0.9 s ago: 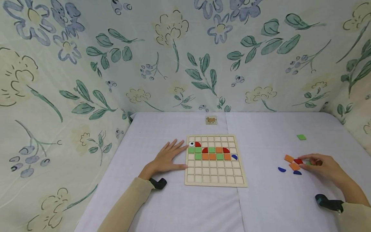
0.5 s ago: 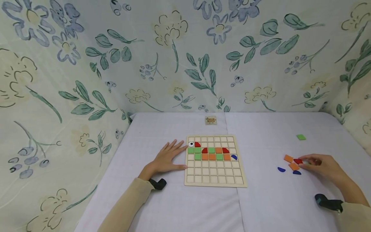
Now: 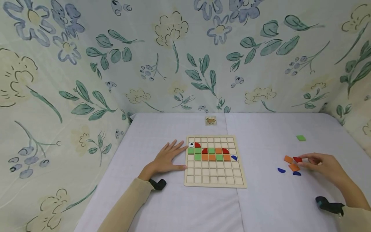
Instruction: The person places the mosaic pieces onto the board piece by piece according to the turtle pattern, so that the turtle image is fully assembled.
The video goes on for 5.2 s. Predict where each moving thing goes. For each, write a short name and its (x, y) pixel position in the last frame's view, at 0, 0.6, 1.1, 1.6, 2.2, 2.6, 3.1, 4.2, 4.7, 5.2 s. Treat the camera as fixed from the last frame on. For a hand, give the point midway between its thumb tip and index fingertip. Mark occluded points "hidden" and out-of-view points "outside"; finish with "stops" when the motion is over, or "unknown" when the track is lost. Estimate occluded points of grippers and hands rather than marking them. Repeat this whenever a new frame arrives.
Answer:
red quarter-circle tile: (297, 159) (274, 155) (243, 155) (215, 159) (199, 162) stops
right hand: (303, 161) (280, 157) (248, 158) (220, 162) (202, 164) (201, 165) (201, 164) (250, 156) (283, 160) (297, 164)

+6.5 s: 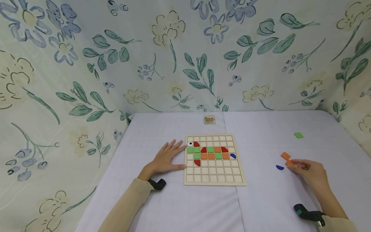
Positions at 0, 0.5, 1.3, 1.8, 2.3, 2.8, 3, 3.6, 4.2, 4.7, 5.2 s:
orange square tile: (290, 164) (285, 158) (242, 155) (217, 160) (207, 162) stops
right hand: (296, 165) (290, 160) (246, 156) (220, 161) (208, 163) (207, 164) (207, 164) (206, 164) (212, 160) (240, 152) (276, 151)

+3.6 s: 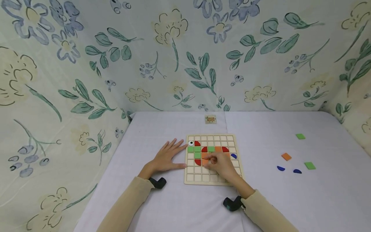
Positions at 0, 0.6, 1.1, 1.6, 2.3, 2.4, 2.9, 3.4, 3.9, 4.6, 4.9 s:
right hand: (207, 163) (213, 159) (241, 152) (277, 152) (312, 159) (314, 160) (315, 164) (318, 165) stops

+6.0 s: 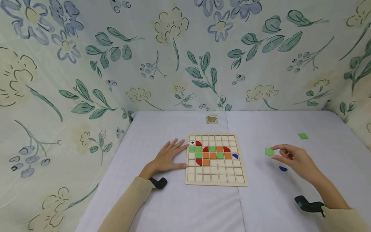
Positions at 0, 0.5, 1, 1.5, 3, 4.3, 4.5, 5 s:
green square tile: (270, 151) (240, 154) (223, 158) (216, 161) (214, 162) stops
right hand: (276, 155) (246, 157) (228, 159) (220, 162) (232, 154) (291, 156) stops

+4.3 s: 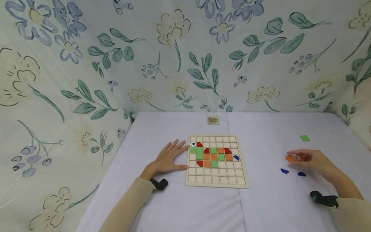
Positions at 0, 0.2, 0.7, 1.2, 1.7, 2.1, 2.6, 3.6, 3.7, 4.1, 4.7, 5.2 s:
orange square tile: (290, 159) (291, 158) (290, 159) (290, 159) (289, 157) (283, 154) (257, 155) (223, 163) stops
right hand: (293, 158) (294, 159) (293, 160) (295, 161) (294, 160) (289, 156) (262, 157) (226, 164) (226, 165) (226, 165) (232, 160) (263, 147)

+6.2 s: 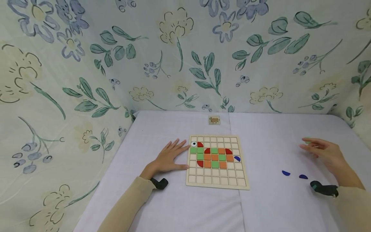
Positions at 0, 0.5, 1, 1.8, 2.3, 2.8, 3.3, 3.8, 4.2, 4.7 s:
green square tile: (307, 141) (308, 140) (308, 140) (308, 141) (310, 143) (309, 143) (307, 139) (287, 141) (262, 149) (237, 161)
right hand: (304, 143) (310, 141) (314, 140) (311, 142) (313, 142) (314, 144) (310, 140) (291, 143) (264, 151) (239, 162)

